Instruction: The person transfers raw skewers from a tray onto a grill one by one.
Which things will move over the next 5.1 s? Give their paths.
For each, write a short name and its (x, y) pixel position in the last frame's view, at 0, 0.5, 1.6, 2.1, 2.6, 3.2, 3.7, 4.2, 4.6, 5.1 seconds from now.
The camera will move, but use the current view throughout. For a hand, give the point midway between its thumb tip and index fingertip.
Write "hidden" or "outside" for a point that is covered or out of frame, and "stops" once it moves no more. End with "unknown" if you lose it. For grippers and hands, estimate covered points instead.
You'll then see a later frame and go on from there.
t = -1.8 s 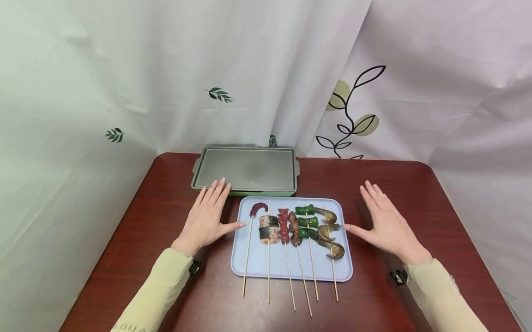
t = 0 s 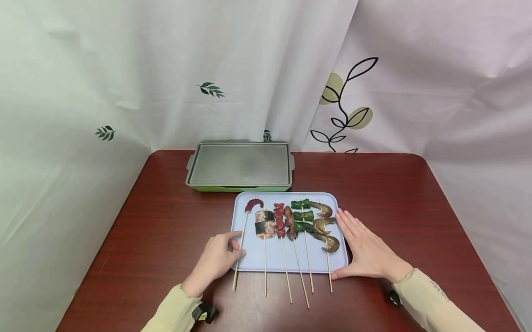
red octopus tentacle skewer: (244, 230) (243, 230) (204, 172) (197, 170) stops
left hand: (239, 245) (236, 244) (199, 191) (189, 182) (183, 179) (206, 189) (243, 231) (258, 258) (262, 259) (263, 261)

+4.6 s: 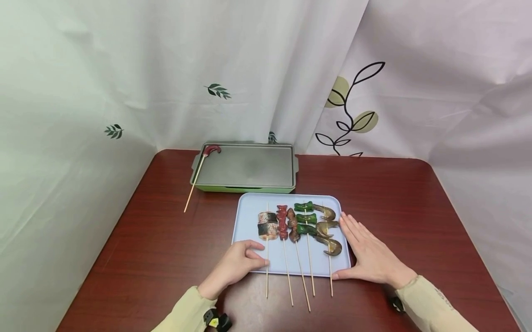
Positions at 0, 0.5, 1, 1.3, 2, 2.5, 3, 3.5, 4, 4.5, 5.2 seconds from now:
fish chunk skewer with dark band: (268, 234) (267, 234) (264, 232) (261, 231) (236, 195) (221, 169) stops
left hand: (264, 260) (264, 262) (255, 258) (251, 257) (226, 220) (211, 188) (209, 186) (207, 184) (213, 181) (241, 212) (275, 255)

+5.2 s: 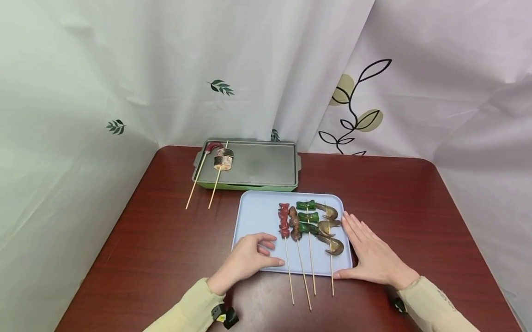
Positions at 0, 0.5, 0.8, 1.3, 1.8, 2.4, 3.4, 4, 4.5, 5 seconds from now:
red meat skewer: (285, 231) (285, 231) (285, 231) (285, 231) (284, 231) (279, 229) (271, 217) (251, 179) (243, 155) (237, 162)
left hand: (277, 254) (286, 260) (286, 263) (285, 264) (283, 263) (273, 260) (261, 248) (242, 211) (234, 182) (228, 183)

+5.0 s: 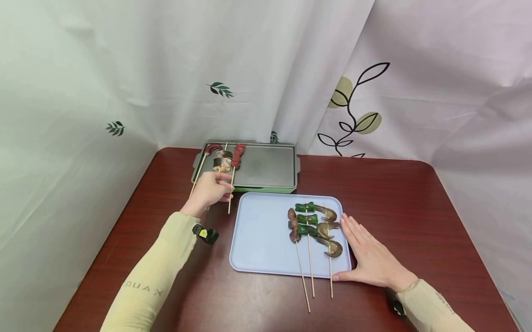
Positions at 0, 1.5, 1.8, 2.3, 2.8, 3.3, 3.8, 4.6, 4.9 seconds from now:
left hand: (227, 184) (240, 195) (252, 215) (272, 248) (288, 264) (298, 265) (299, 266) (295, 264) (288, 263)

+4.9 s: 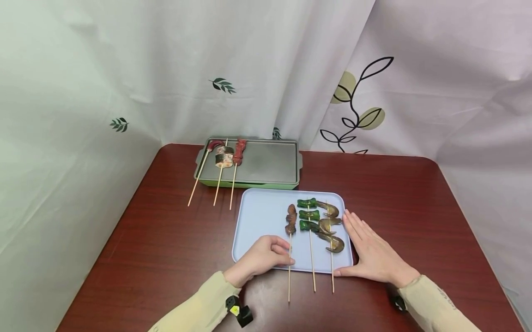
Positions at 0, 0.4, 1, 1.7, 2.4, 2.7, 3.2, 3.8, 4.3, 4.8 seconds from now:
brown meat skewer: (290, 229) (287, 228) (284, 225) (274, 200) (258, 164) (254, 153) (251, 159) stops
left hand: (290, 259) (282, 257) (278, 256) (264, 235) (251, 193) (246, 180) (244, 180) (243, 180) (243, 178) (254, 178)

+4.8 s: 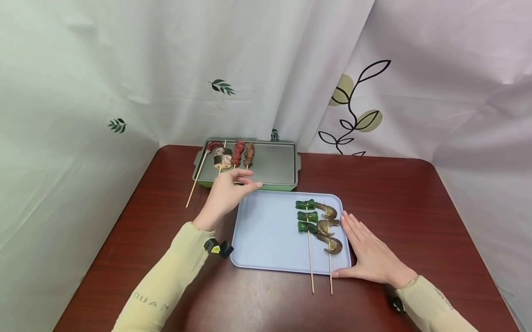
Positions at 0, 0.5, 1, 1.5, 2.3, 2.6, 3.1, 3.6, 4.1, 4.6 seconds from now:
left hand: (253, 179) (267, 200) (279, 224) (291, 245) (309, 258) (312, 259) (310, 259) (307, 259) (303, 257) (301, 256)

